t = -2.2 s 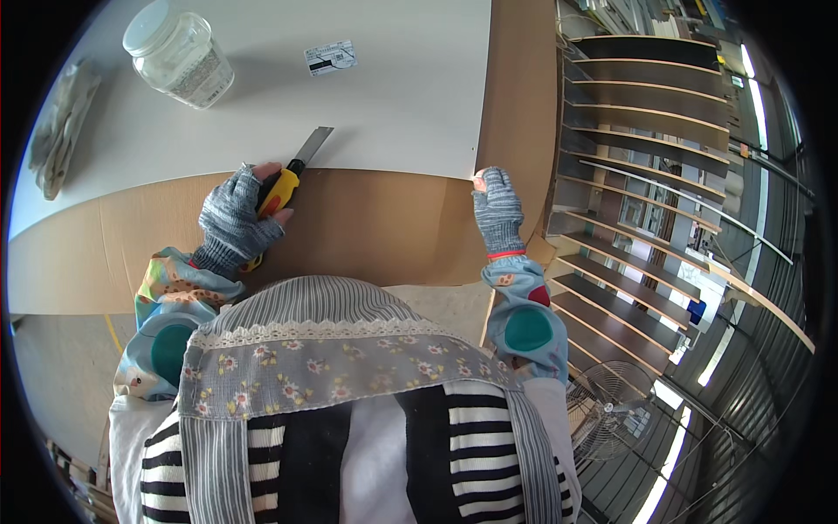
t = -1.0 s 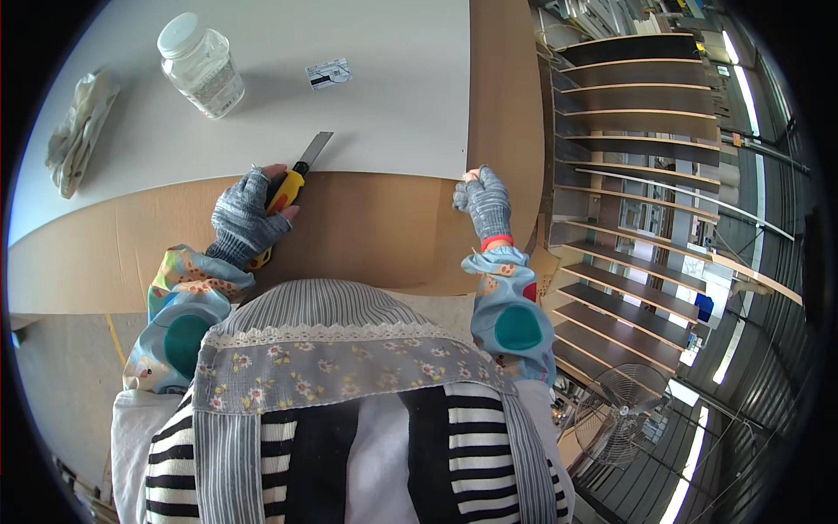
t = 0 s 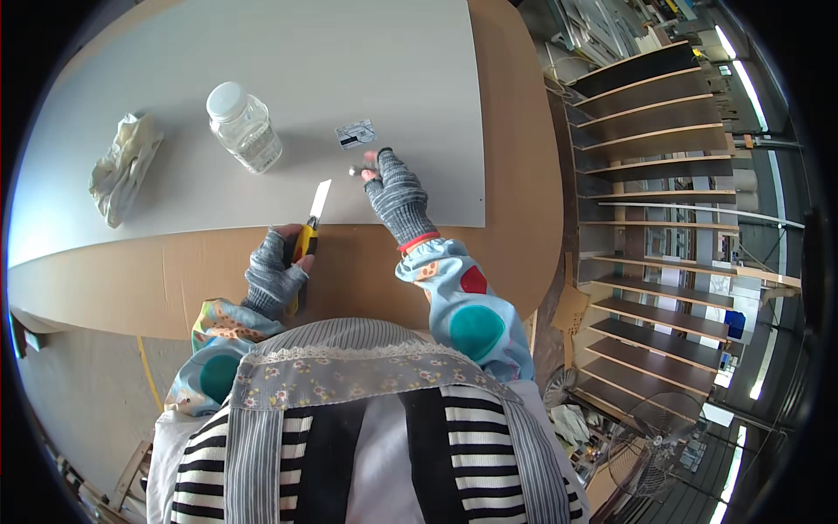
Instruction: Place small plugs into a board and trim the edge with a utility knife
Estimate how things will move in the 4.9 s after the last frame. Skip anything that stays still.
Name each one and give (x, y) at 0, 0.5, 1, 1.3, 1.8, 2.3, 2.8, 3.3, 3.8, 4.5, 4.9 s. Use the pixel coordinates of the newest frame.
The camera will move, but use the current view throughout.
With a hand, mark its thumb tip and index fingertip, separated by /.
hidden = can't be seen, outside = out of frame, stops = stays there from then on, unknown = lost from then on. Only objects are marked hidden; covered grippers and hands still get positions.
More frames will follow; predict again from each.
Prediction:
yellow and black utility knife: (305, 244) (376, 235) (482, 289) (484, 293) (510, 282) (504, 261) (503, 260) (504, 262) stops
small white wad: (354, 172) (336, 168) stops
left hand: (307, 256)/(299, 229) (371, 252)/(369, 212) (375, 277)/(371, 247) (312, 219)/(307, 192) (302, 185)/(300, 159) (306, 190)/(303, 163) stops
right hand: (369, 174)/(374, 158) (378, 251)/(386, 223) (512, 274)/(477, 260) (506, 282)/(484, 272) (520, 258)/(509, 236) (496, 258)/(494, 223) (494, 256)/(491, 223) (496, 261)/(492, 228) (499, 256)/(496, 225) (495, 251)/(493, 219) (497, 258)/(493, 225)

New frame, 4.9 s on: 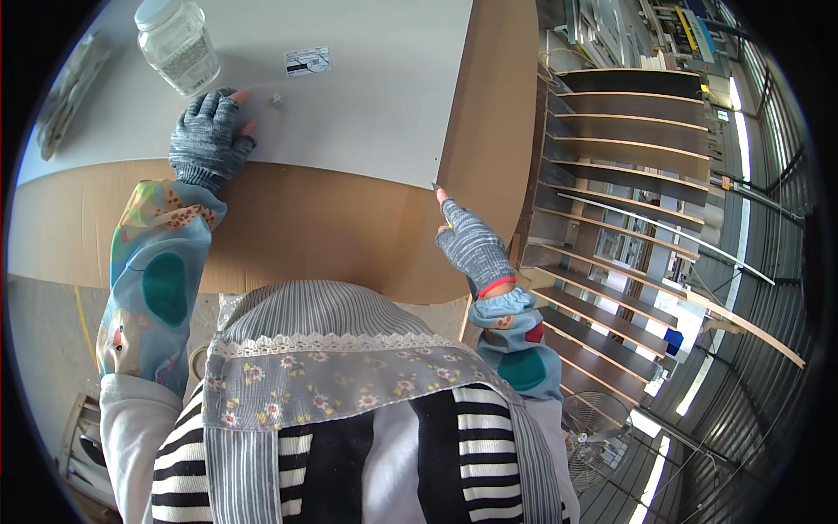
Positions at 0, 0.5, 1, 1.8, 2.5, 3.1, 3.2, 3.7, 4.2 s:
yellow and black utility knife: (457, 231) (458, 233) (462, 231) (441, 247) (437, 251) (436, 264) (438, 260) (447, 250) (445, 248)

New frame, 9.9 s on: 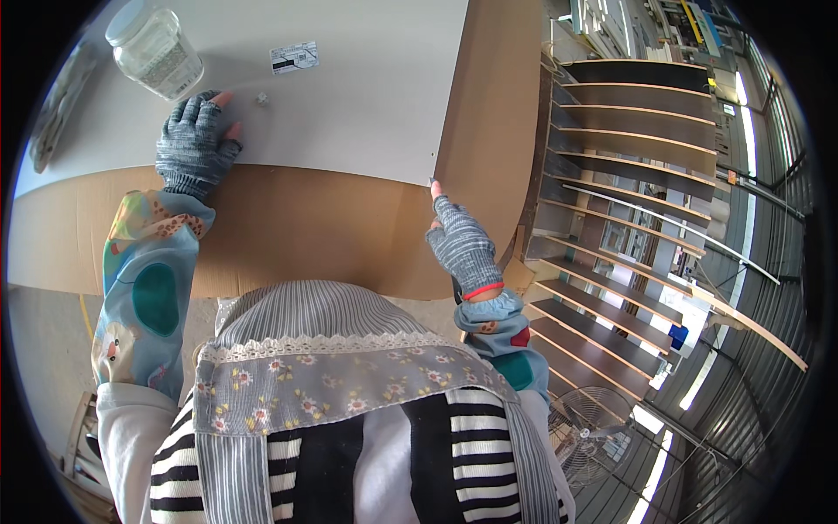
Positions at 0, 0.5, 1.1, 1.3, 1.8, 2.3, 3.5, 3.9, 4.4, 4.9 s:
yellow and black utility knife: (445, 241) (451, 238) (454, 237) (454, 237) (456, 239) (458, 241) (446, 257) (409, 250) (375, 244) (369, 239)
left hand: (230, 125)/(228, 93) (228, 127)/(227, 93) (228, 126)/(226, 94) (229, 126)/(227, 94) (229, 126)/(227, 94) (229, 126)/(227, 93) (229, 126)/(227, 93) (230, 128)/(228, 96) (235, 137)/(242, 106) (240, 152)/(246, 127)

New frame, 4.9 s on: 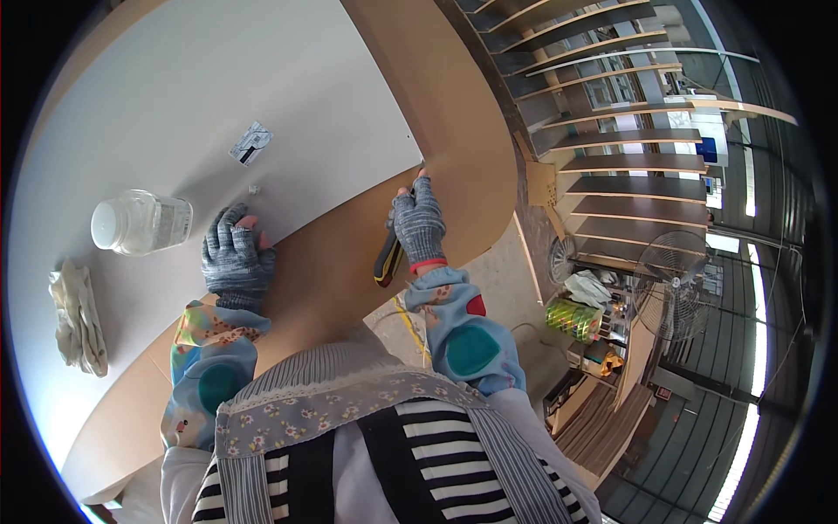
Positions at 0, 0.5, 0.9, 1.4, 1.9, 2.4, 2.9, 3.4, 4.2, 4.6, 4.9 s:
yellow and black utility knife: (398, 228) (404, 230) (406, 231) (397, 245) (412, 237) (414, 238) (410, 234) (400, 256) (463, 210) (458, 200) (457, 204)
left hand: (258, 235)/(249, 217) (271, 241)/(265, 221) stops
right hand: (398, 191)/(415, 177) (405, 195)/(432, 177) (406, 190)/(433, 176) (395, 209)/(419, 190) (407, 200)/(426, 182) (410, 203)/(432, 184) (406, 200)/(432, 175) (393, 224)/(403, 198) (452, 193)/(427, 178) (446, 175)/(427, 165) (438, 181)/(424, 162)

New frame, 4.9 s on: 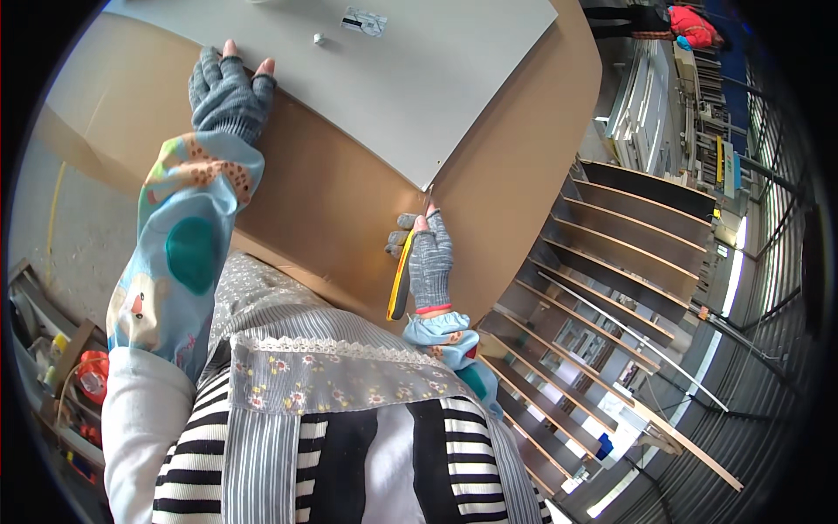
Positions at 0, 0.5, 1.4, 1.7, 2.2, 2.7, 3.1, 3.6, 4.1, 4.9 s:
yellow and black utility knife: (409, 254) (413, 258) (414, 271) (410, 270) (427, 273) (436, 269) (435, 270) (441, 267) (443, 265) (451, 265)
left hand: (270, 64)/(229, 40) (290, 58)/(246, 31) unknown
right hand: (421, 218)/(428, 198) (431, 221)/(440, 203) (429, 226)/(448, 212) (423, 225)/(441, 211) (434, 234)/(451, 214) stops

